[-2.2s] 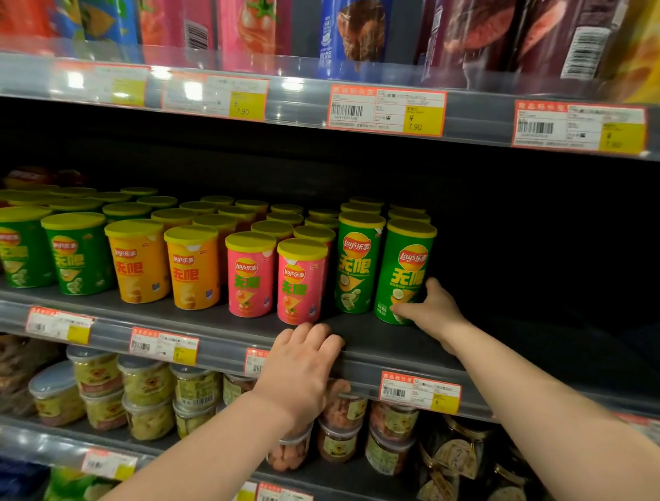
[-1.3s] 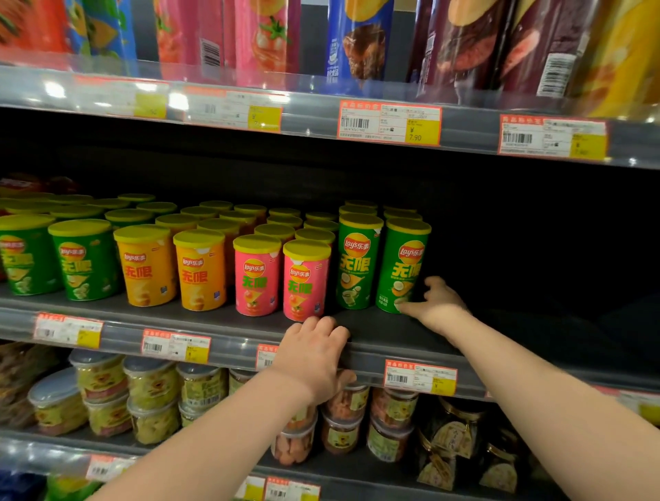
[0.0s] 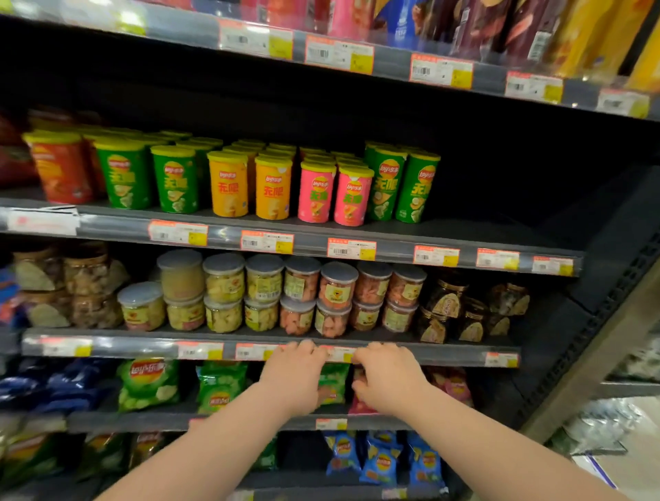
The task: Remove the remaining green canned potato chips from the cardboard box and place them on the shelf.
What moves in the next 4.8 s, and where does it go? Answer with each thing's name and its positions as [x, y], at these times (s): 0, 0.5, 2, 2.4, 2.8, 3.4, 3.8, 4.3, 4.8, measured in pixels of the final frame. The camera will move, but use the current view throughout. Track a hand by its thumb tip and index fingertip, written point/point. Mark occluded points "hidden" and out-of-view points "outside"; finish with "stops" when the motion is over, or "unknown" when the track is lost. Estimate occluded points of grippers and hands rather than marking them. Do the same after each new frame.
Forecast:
left hand: [332, 384]/[323, 348] outside outside outside outside outside outside outside outside
right hand: [354, 375]/[352, 353] outside/[255, 473] outside outside outside outside outside outside outside

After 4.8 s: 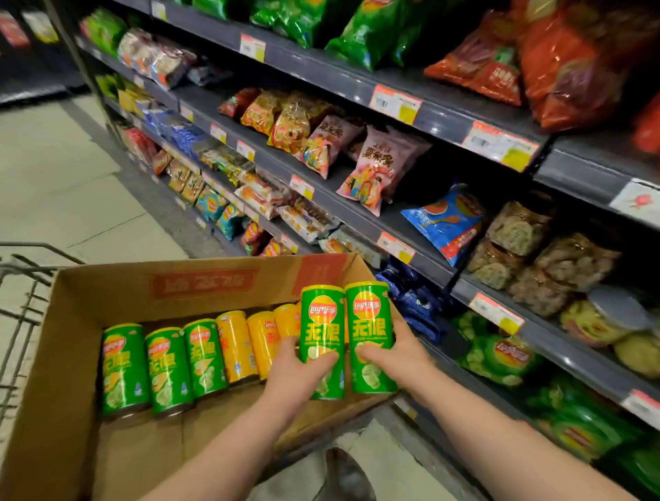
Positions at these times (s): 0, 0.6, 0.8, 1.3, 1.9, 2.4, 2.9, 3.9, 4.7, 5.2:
green Lay's chip can: [323, 341] [470, 423] outside outside hidden hidden hidden outside outside outside
green Lay's chip can: [370, 337] [580, 487] outside hidden hidden hidden hidden hidden hidden hidden
left hand: [341, 353]/[309, 335] [489, 458]/[452, 417] outside unknown
right hand: [357, 351]/[372, 324] [547, 486]/[587, 459] outside unknown

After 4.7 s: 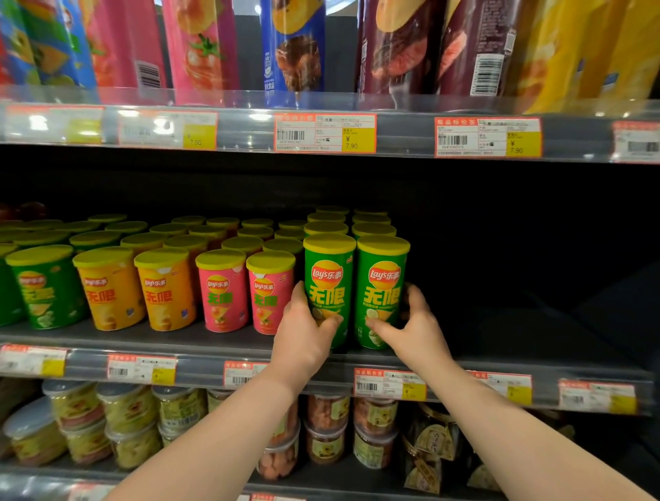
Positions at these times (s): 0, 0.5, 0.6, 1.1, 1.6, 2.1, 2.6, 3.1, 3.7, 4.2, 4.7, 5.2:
left hand: [339, 315]/[318, 284] [332, 330]/[310, 295] [333, 345]/[318, 318] [279, 447]/[276, 409] outside outside unknown
right hand: [365, 318]/[398, 282] [374, 326]/[404, 280] [368, 342]/[378, 297] [302, 463]/[290, 419] outside outside unknown

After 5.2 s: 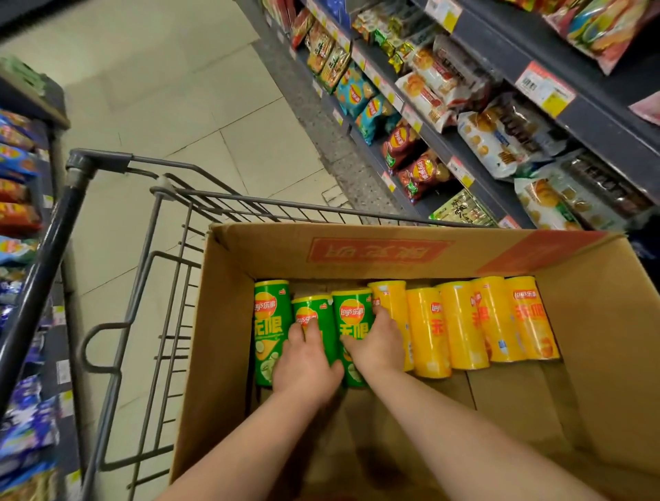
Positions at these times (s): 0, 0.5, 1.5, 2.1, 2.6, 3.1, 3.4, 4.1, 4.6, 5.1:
green Lay's chip can: [315, 333] [347, 337] [400, 353] outside hidden hidden hidden hidden hidden hidden
green Lay's chip can: [354, 336] [397, 333] [489, 388] outside hidden hidden hidden hidden hidden hidden
left hand: [339, 356]/[311, 310] [360, 358]/[342, 313] [426, 365]/[384, 306] outside unknown
right hand: [341, 332]/[375, 305] [382, 332]/[414, 307] [467, 374]/[504, 345] outside unknown

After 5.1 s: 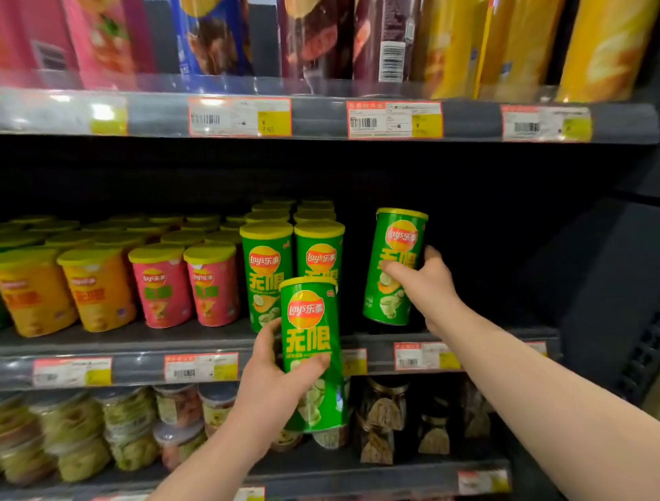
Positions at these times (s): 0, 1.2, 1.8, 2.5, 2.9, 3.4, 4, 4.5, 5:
green Lay's chip can: [311, 353] [381, 315] [386, 271] [367, 257] stops
green Lay's chip can: [394, 267] [354, 210] [354, 210] [354, 210] [354, 210] [354, 210] [354, 210] hidden hidden
left hand: [328, 356]/[288, 316] [400, 330]/[349, 280] [357, 350]/[351, 337] [354, 364]/[350, 337] [354, 368]/[352, 337] [360, 354]/[353, 319] [358, 458]/[353, 425] outside outside
right hand: [381, 264]/[401, 249] [380, 278]/[368, 282] [379, 286]/[387, 255] [355, 282]/[366, 251] [354, 283]/[362, 261] [380, 298]/[382, 270] [385, 443]/[386, 421] outside outside

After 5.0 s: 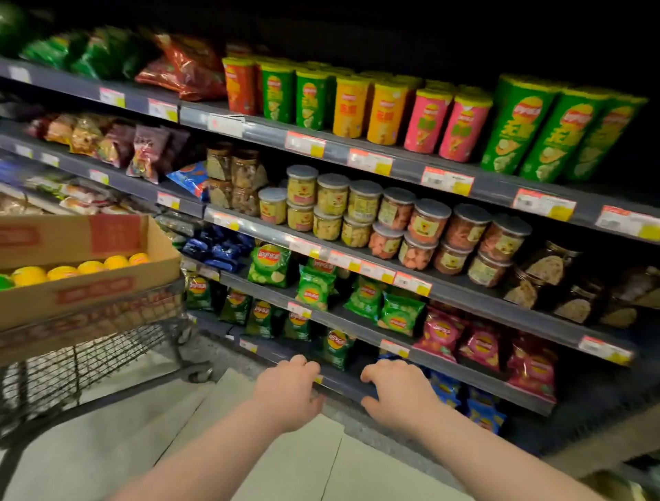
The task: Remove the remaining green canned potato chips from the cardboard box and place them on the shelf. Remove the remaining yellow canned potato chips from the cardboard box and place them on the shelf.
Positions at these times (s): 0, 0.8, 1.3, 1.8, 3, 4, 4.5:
green Lay's chip can: [4, 282] [4, 282] [4, 282] [4, 282] outside outside [54, 256]
yellow Lay's chip can: [29, 277] [29, 277] [29, 277] [29, 277] [25, 287] [33, 277] [81, 246]
left hand: [324, 392]/[317, 368] [35, 371]/[31, 360] [30, 294]/[18, 293] [31, 267]/[18, 265] [7, 296]/outside [8, 289]/outside [57, 247]/[50, 251]
right hand: [361, 388]/[359, 370] [87, 345]/[91, 338] [63, 284]/[64, 279] [74, 262]/[71, 260] [26, 295]/[45, 288] [24, 280]/[56, 274] [74, 248]/[104, 244]

